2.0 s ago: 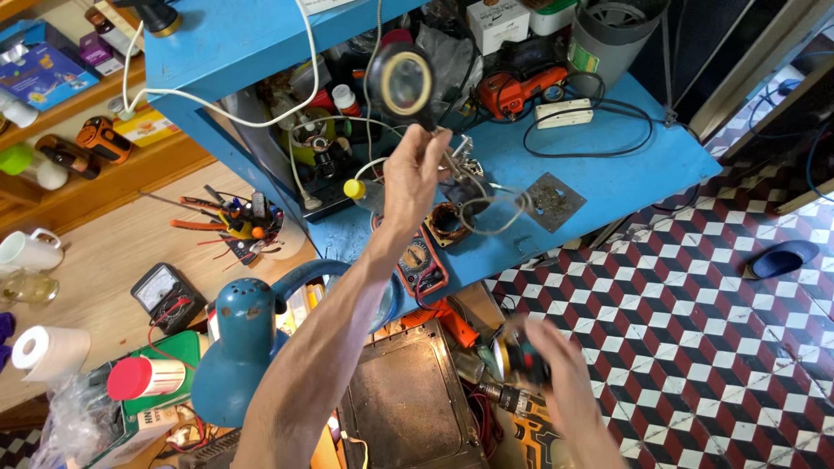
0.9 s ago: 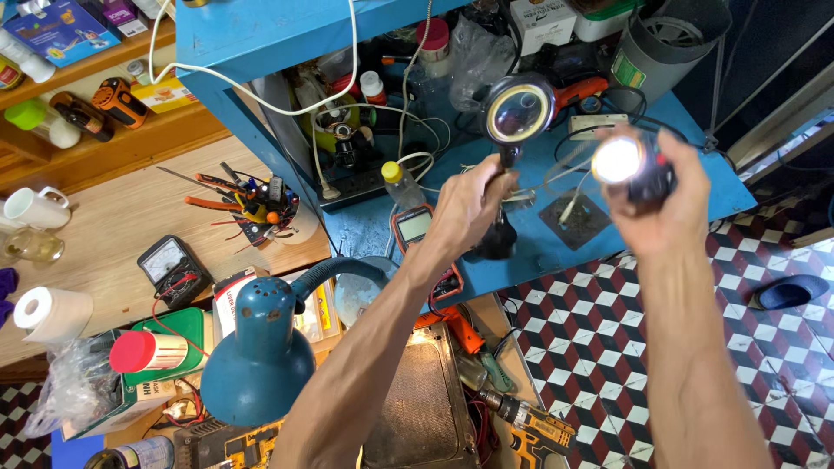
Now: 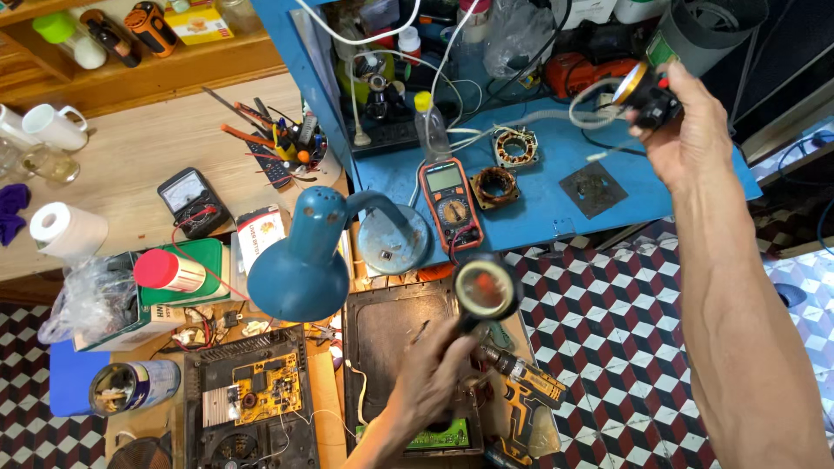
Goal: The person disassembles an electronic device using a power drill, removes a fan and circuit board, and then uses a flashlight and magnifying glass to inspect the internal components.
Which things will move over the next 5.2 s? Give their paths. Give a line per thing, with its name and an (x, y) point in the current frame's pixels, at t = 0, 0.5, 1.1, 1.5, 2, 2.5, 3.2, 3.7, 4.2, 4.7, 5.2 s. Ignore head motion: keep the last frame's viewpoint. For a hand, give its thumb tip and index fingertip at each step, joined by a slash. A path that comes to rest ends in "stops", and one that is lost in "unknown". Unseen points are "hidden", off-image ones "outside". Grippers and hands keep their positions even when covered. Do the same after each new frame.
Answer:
black magnifying glass with stand: (485, 289) (355, 381) (243, 423) (183, 468) (153, 447) (236, 446) (265, 439) (272, 430) (269, 434) stops
small black flashlight with gold rim: (648, 96) outside (505, 370) outside outside outside (293, 463) (282, 462) stops
left hand: (468, 342)/(478, 329) (350, 435)/(357, 421) (249, 463)/outside outside outside outside/(213, 451) (243, 448)/(252, 442) (253, 431)/(258, 438) stops
right hand: (674, 70)/(657, 77) (678, 34)/(696, 28) (517, 349)/(507, 348) (368, 459)/(363, 454) outside outside outside/(315, 446) outside/(302, 445) stops

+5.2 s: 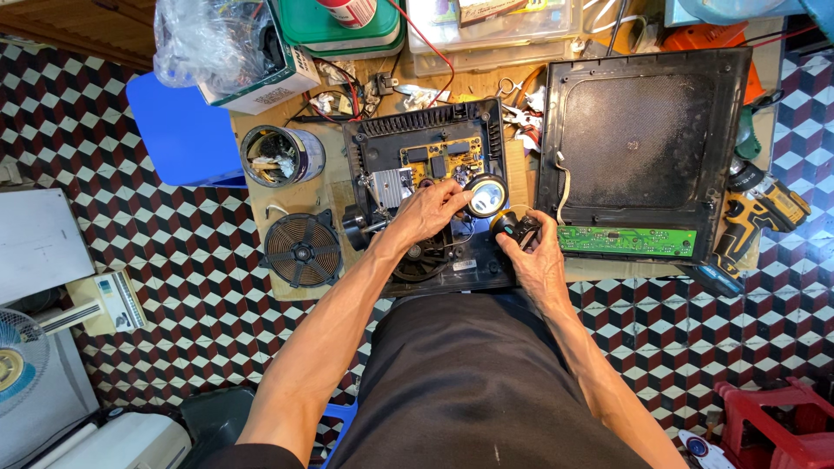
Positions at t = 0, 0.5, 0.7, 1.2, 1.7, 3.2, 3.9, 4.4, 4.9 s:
black magnifying glass with stand: (485, 198) (484, 200) (483, 199) (483, 198) (482, 197) (461, 167) stops
left hand: (470, 193)/(460, 205) (469, 196)/(458, 208) (468, 196)/(457, 207) (467, 196)/(458, 207) (467, 196)/(458, 205) (445, 169)/(439, 182) (448, 170)/(443, 183) stops

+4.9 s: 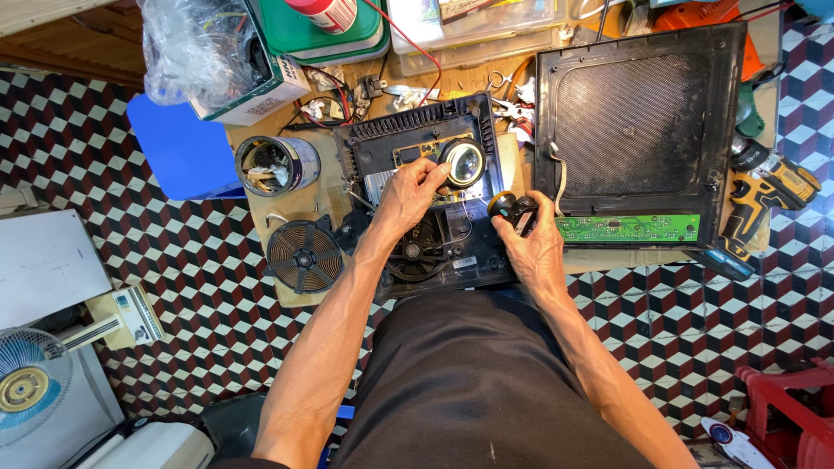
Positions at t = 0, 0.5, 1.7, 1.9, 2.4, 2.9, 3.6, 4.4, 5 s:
black magnifying glass with stand: (463, 164) (462, 161) (468, 168) (468, 168) (467, 168) (470, 170) (289, 171) (142, 255) (254, 270)
small black flashlight with gold rim: (512, 210) (510, 209) (482, 225) (476, 231) (479, 236) (517, 212) (532, 216) (502, 238) (550, 250)
left hand: (447, 167)/(442, 181) (447, 167)/(441, 180) (454, 170)/(445, 181) (453, 171)/(444, 184) (452, 170)/(443, 183) (456, 174)/(445, 186) (262, 197)/(291, 199) (113, 280)/(171, 257) (202, 295)/(233, 259)
right hand: (496, 220)/(530, 193) (494, 221)/(527, 193) (476, 231)/(488, 206) (468, 237)/(479, 212) (471, 243)/(481, 212) (508, 216)/(530, 194) (514, 219)/(539, 195) (508, 236)/(518, 211) (580, 234)/(542, 216)

